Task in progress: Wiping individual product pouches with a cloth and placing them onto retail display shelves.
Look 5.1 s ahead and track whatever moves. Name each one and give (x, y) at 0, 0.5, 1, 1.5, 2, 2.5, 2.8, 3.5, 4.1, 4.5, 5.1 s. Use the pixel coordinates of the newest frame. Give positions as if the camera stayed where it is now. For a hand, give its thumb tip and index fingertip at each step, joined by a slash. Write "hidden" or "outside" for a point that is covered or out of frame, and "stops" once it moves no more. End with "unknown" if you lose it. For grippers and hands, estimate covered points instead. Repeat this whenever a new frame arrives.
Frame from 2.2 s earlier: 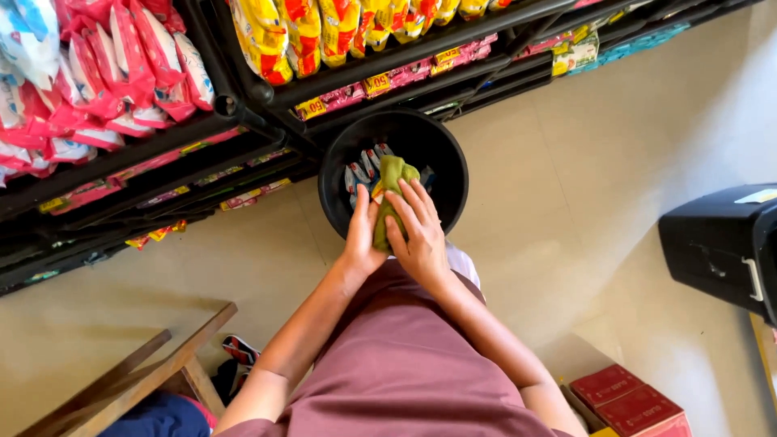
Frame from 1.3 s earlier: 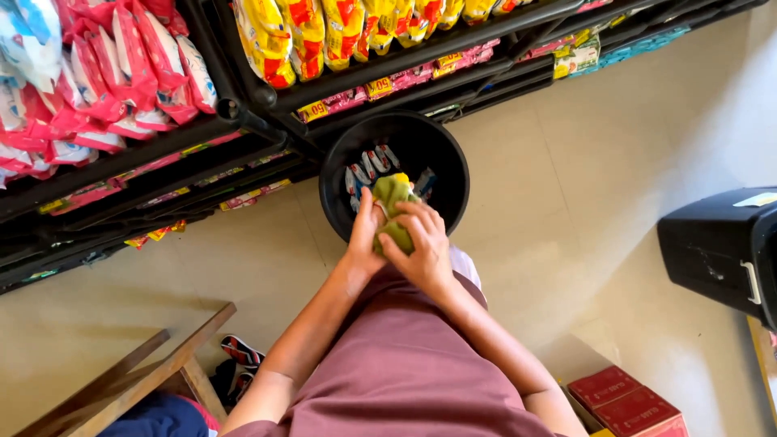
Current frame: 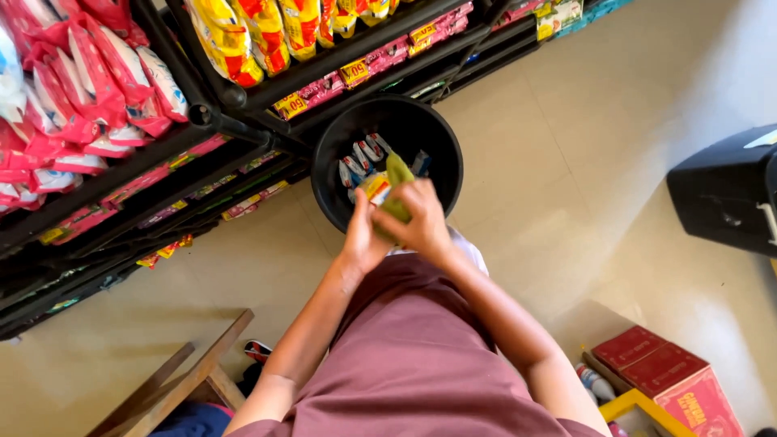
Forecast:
green cloth: (397, 194) (397, 212) (392, 207) (423, 195) (386, 199) (389, 223) (373, 192) (389, 210) (382, 231) (381, 243) (418, 257)
yellow soap pouch strip: (379, 192) (385, 193) (379, 196) (394, 210) (389, 226) (380, 200) (391, 228) (396, 238) (381, 205) (369, 212) (382, 204)
left hand: (356, 189)/(402, 189) (363, 191)/(401, 189) (353, 185)/(392, 183) (376, 191)/(401, 189) (358, 191)/(400, 192) (351, 196)/(392, 196) (353, 198)/(397, 195) (363, 202)/(410, 206) (356, 189)/(393, 203) (355, 194)/(382, 208) (353, 174)/(375, 170)
right hand: (371, 215)/(389, 202) (391, 211)/(402, 192) (384, 204)/(396, 185) (429, 174)/(426, 158) (378, 189)/(384, 186) (370, 232)/(375, 221) (371, 195)/(374, 186) (384, 215)/(390, 202) (390, 247)/(379, 215) (385, 261)/(374, 221) (430, 271)/(407, 240)

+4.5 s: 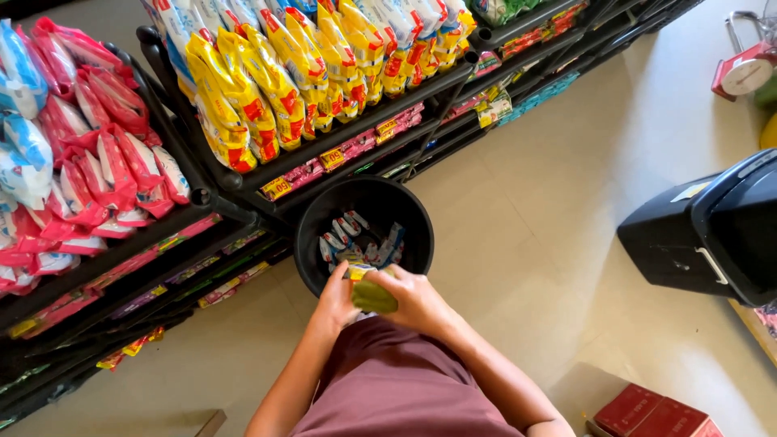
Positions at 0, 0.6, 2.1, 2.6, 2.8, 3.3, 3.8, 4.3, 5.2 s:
green cloth: (374, 295) (409, 304) (384, 267) (368, 219) (385, 254) (366, 217) (395, 274) (375, 231) (371, 260)
yellow soap pouch strip: (358, 273) (370, 263) (367, 235) (350, 243) (364, 242) (368, 260) (370, 240) (384, 276) (362, 249)
left hand: (344, 257)/(370, 268) (342, 238)/(362, 233) (330, 246)/(354, 223) (330, 246)/(361, 214) (328, 248)/(359, 217) (348, 258)/(378, 227) (329, 249)/(366, 221) (337, 265)/(382, 232) (316, 259)/(365, 243)
right hand: (378, 313)/(365, 275) (421, 317)/(397, 289) (370, 275)/(372, 255) (361, 221)/(374, 201) (377, 261)/(388, 241) (357, 219)/(372, 198) (378, 283)/(389, 268) (362, 231)/(375, 213) (359, 270)/(365, 248)

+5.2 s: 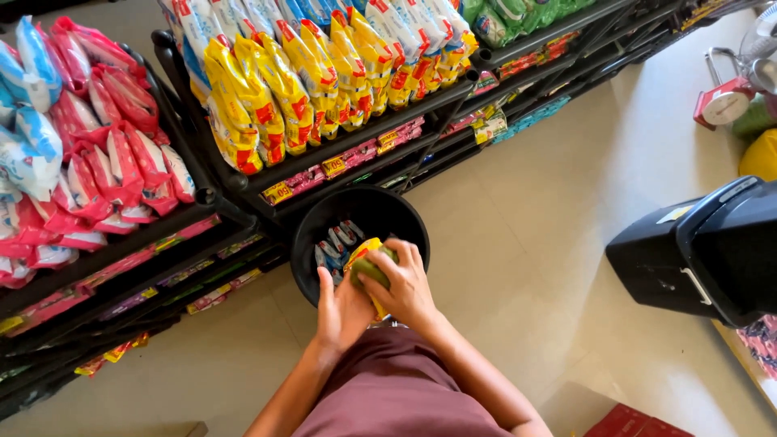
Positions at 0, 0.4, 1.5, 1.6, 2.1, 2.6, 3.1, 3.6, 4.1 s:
green cloth: (371, 268) (378, 280) (385, 268) (383, 269) (382, 279) (411, 289) (377, 292) (338, 236) (375, 285)
yellow soap pouch strip: (363, 257) (364, 261) (366, 281) (366, 284) (375, 303) (369, 281) (353, 257) (363, 285) (349, 255)
left hand: (317, 265)/(366, 252) (322, 271)/(366, 251) (327, 279)/(360, 250) (325, 280)/(357, 252) (335, 283)/(360, 280) (323, 272)/(346, 260) (313, 272)/(337, 247) (318, 281)/(348, 250) (300, 278)/(334, 241)
right hand: (359, 278)/(366, 256) (363, 292)/(369, 273) (367, 277)/(379, 250) (364, 281)/(377, 248) (367, 304)/(369, 264) (399, 311)/(397, 273) (368, 300)/(368, 267) (337, 243)/(331, 212) (364, 298)/(362, 275)

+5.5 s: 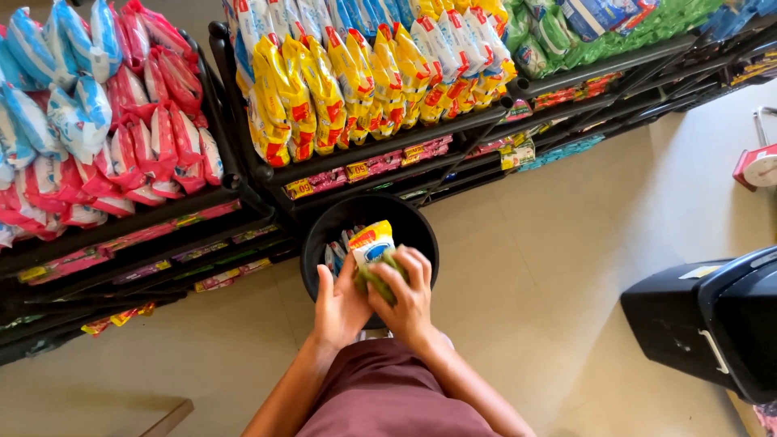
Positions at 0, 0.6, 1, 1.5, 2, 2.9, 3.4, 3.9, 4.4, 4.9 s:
green cloth: (381, 276) (380, 243) (397, 294) (403, 270) (383, 273) (415, 287) (359, 255) (386, 282) (375, 281) (372, 281)
yellow soap pouch strip: (373, 245) (376, 277) (380, 256) (377, 259) (363, 280) (360, 267) (356, 284) (372, 250) (350, 249) (369, 255)
left hand: (318, 269)/(363, 241) (331, 268)/(375, 240) (327, 260)/(366, 239) (354, 262)/(376, 241) (333, 264)/(363, 251) (324, 269)/(345, 254) (331, 281)/(354, 248) (335, 270)/(365, 241) (309, 279)/(346, 240) (334, 292)/(371, 256)
right hand: (367, 281)/(370, 266) (369, 243)/(375, 225) (374, 302)/(382, 287) (397, 258)/(404, 236) (362, 281)/(377, 248) (404, 282)/(407, 264) (342, 251)/(355, 232) (372, 288)/(380, 272) (358, 291)/(364, 275) (359, 279)/(371, 262)

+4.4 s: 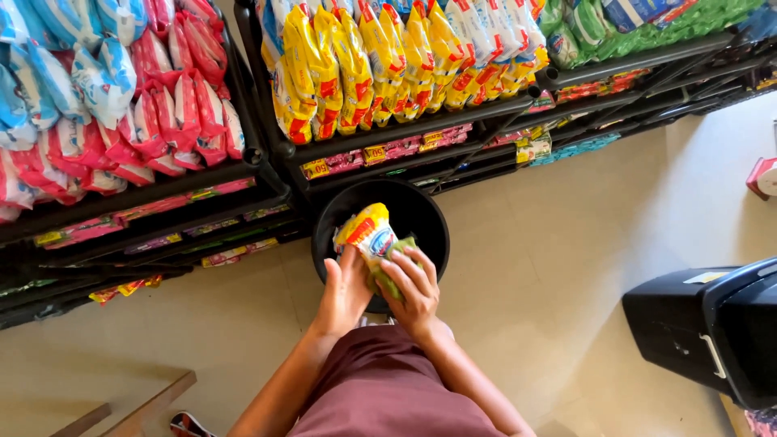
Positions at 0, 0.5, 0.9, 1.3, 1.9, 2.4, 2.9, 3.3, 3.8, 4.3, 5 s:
green cloth: (392, 268) (392, 269) (401, 291) (395, 272) (396, 269) (401, 283) (396, 280) (408, 293) (411, 291) (399, 289) (390, 287)
yellow soap pouch strip: (369, 234) (388, 242) (379, 248) (389, 246) (389, 244) (378, 245) (368, 245) (369, 264) (381, 263) (359, 281) (359, 253)
left hand: (327, 261)/(365, 225) (351, 277)/(390, 243) (338, 275)/(374, 236) (357, 281)/(387, 245) (362, 281)/(384, 243) (363, 269)/(383, 236) (378, 266)/(385, 263) (382, 286)/(378, 287) (377, 299)/(374, 291) (345, 267)/(364, 259) (332, 254)/(372, 239)
right hand: (375, 278)/(382, 262) (379, 265)/(392, 249) (385, 297)/(394, 284) (381, 266)/(393, 252) (383, 261)/(398, 244) (393, 276)/(405, 262) (403, 247)/(401, 235) (398, 258)/(395, 242) (390, 282)/(396, 231) (377, 301)/(375, 248) (376, 284)/(390, 264)

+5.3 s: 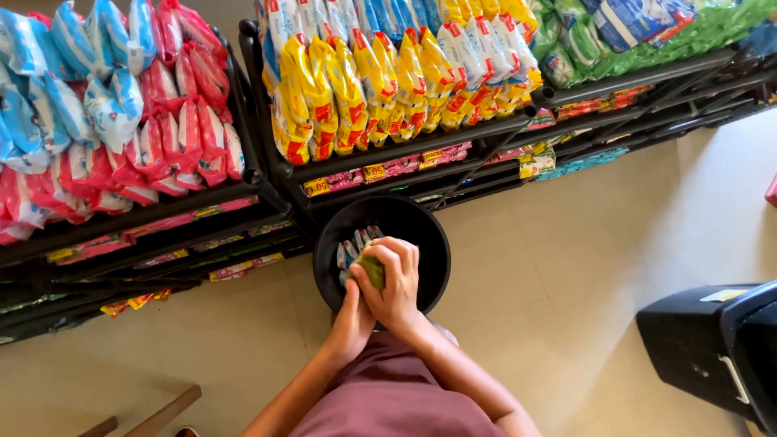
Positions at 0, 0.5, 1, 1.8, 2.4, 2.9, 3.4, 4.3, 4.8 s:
green cloth: (369, 268) (384, 301) (386, 297) (399, 304) (392, 293) (386, 275) (393, 309) (394, 319) (393, 316)
yellow soap pouch strip: (361, 260) (364, 264) (364, 262) (373, 269) (379, 265) (369, 280) (373, 267) (364, 265) (354, 263)
left hand: (348, 279)/(383, 264) (333, 279)/(379, 261) (328, 279)/(371, 253) (333, 261)/(377, 246) (350, 275)/(394, 262) (354, 279)/(400, 265) (318, 256)/(383, 251) (354, 283)/(378, 274) (359, 295)/(358, 264)
right hand: (348, 268)/(365, 248) (373, 295)/(389, 278) (369, 303)/(388, 281) (380, 306)/(390, 298) (375, 288)/(388, 278) (369, 270)/(383, 258) (372, 312)/(384, 303) (381, 311)/(379, 267) (371, 312)/(373, 286)

